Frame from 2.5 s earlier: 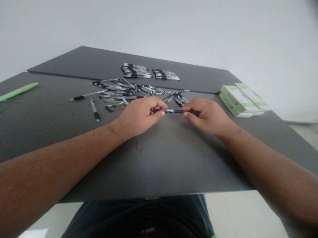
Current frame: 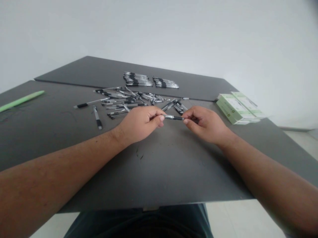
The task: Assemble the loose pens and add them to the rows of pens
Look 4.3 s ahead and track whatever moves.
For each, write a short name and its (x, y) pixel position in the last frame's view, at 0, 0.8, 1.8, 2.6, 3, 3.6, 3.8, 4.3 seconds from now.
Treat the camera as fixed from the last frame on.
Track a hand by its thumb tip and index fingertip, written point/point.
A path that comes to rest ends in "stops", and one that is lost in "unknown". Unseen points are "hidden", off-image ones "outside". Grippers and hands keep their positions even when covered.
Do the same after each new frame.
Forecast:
clear capped pen with black grip: (174, 118) (164, 89) (167, 88) hidden hidden hidden hidden hidden
right hand: (185, 121)/(183, 121) (172, 90)/(171, 90) (183, 96)/(182, 96) (189, 104)/(186, 102) (185, 98)/(182, 98) (185, 100)/(182, 99) stops

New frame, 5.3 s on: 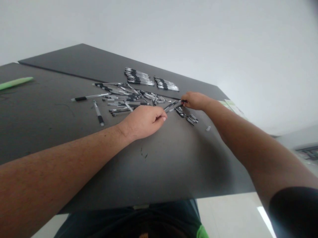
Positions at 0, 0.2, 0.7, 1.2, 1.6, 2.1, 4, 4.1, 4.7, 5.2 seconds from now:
clear pen barrel with black grip: hidden hidden hidden hidden hidden (184, 101) (182, 116) stops
thin ink refill: hidden hidden hidden hidden hidden hidden (160, 92) (160, 94) (161, 104) (159, 102)
left hand: (161, 118)/(165, 121) (162, 118)/(165, 120) (161, 118)/(165, 120) (162, 119)/(165, 120) (160, 114)/(162, 116) (150, 114)/(149, 116) (156, 101)/(156, 104) unknown
right hand: (184, 105)/(182, 104) (184, 106)/(182, 105) (185, 105)/(182, 105) (185, 106)/(182, 105) (185, 106)/(183, 105) (185, 106)/(183, 106) (181, 119)/(171, 118) (181, 120)/(171, 118) (180, 119)/(173, 117) (181, 119)/(177, 120)

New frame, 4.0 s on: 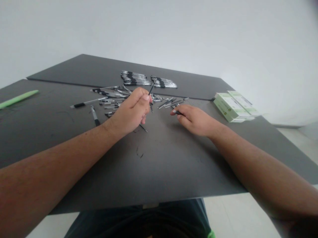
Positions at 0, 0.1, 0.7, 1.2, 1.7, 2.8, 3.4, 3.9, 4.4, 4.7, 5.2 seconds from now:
clear pen barrel with black grip: (179, 113) (179, 114) (177, 114) (177, 114) (177, 115) (171, 118) (169, 121) (189, 98) (196, 97) (195, 108) (192, 113)
thin ink refill: (151, 91) (151, 92) (153, 103) (151, 101) (152, 102) (161, 115) hidden hidden hidden hidden hidden
right hand: (178, 117)/(168, 116) (178, 117)/(169, 116) (177, 116)/(170, 115) (177, 117)/(173, 117) (176, 118)/(173, 118) (172, 122)/(174, 120) (171, 124)/(171, 123) (184, 100)/(188, 101) (190, 103)/(193, 103) (192, 116)/(193, 115) (189, 121)/(190, 120)

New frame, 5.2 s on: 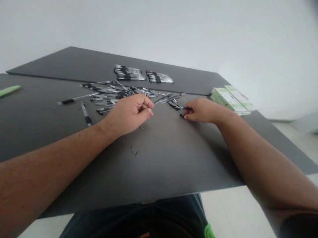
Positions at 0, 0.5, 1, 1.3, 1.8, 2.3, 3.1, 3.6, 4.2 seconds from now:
clear pen barrel with black grip: (188, 109) (186, 104) (185, 107) (185, 108) (185, 104) (173, 114) (179, 104) (184, 98) (200, 91)
clear pen cap with black clip: (183, 116) (177, 112) (177, 112) (178, 114) (177, 109) (163, 119) (158, 115) (159, 125) (158, 125)
left hand: (150, 112)/(151, 109) (154, 116)/(156, 114) (154, 117)/(155, 116) (154, 118)/(155, 117) (155, 117)/(158, 114) (160, 118)/(165, 118) (154, 112)/(155, 112) (154, 122)/(154, 124) (154, 119)/(156, 120)
right hand: (186, 117)/(187, 116) (183, 112)/(183, 113) (182, 113)/(180, 112) (182, 114)/(181, 113) (179, 110)/(181, 112) (165, 121)/(170, 123) (177, 108)/(175, 108) (183, 101)/(181, 101) (195, 97)/(194, 96)

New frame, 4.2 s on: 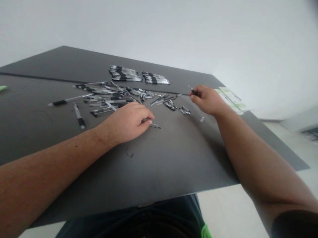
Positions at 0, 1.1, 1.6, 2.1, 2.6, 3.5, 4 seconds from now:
clear pen barrel with black grip: (195, 93) (194, 102) (170, 115) (168, 115) (168, 111) (163, 115) (163, 115)
small silver pen tip cone: hidden hidden (160, 123) (157, 123) (152, 107) (156, 114) (155, 114)
left hand: (151, 120)/(152, 121) (150, 120)/(152, 121) (157, 124)/(161, 125) (156, 122)/(155, 125) (149, 108)/(148, 109) (153, 115)/(153, 116) (153, 115)/(152, 115)
right hand: (191, 98)/(190, 97) (190, 111)/(191, 110) (162, 127)/(164, 124) (155, 128)/(162, 125) (169, 115)/(168, 115) (165, 118)/(162, 117) (165, 117)/(162, 118)

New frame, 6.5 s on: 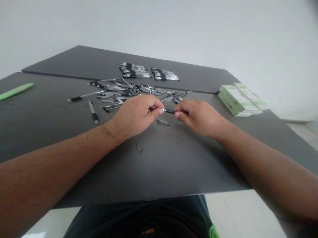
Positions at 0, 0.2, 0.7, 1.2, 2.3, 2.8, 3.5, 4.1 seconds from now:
clear pen barrel with black grip: (171, 112) (170, 111) (171, 109) (178, 103) (176, 107) (177, 105) (172, 112) (172, 111)
clear pen cap with black clip: (163, 122) (163, 122) (163, 122) (164, 123) (159, 106) (159, 106) (161, 112) (162, 111)
small silver pen tip cone: (164, 110) (163, 110) (163, 107) (171, 100) (168, 106) (169, 104) hidden hidden
left hand: (161, 110)/(161, 112) (161, 110)/(160, 111) (159, 111)/(159, 107) (161, 121)/(163, 120) (154, 109)/(156, 107) (153, 109)/(155, 108) (157, 113)/(159, 111) (157, 113)/(160, 111)
right hand: (174, 115)/(174, 116) (175, 114)/(174, 114) (177, 111)/(175, 112) (183, 106)/(181, 106) (181, 110)/(179, 109) (182, 108)/(179, 108) (178, 114)/(175, 114) (178, 112)/(175, 113)

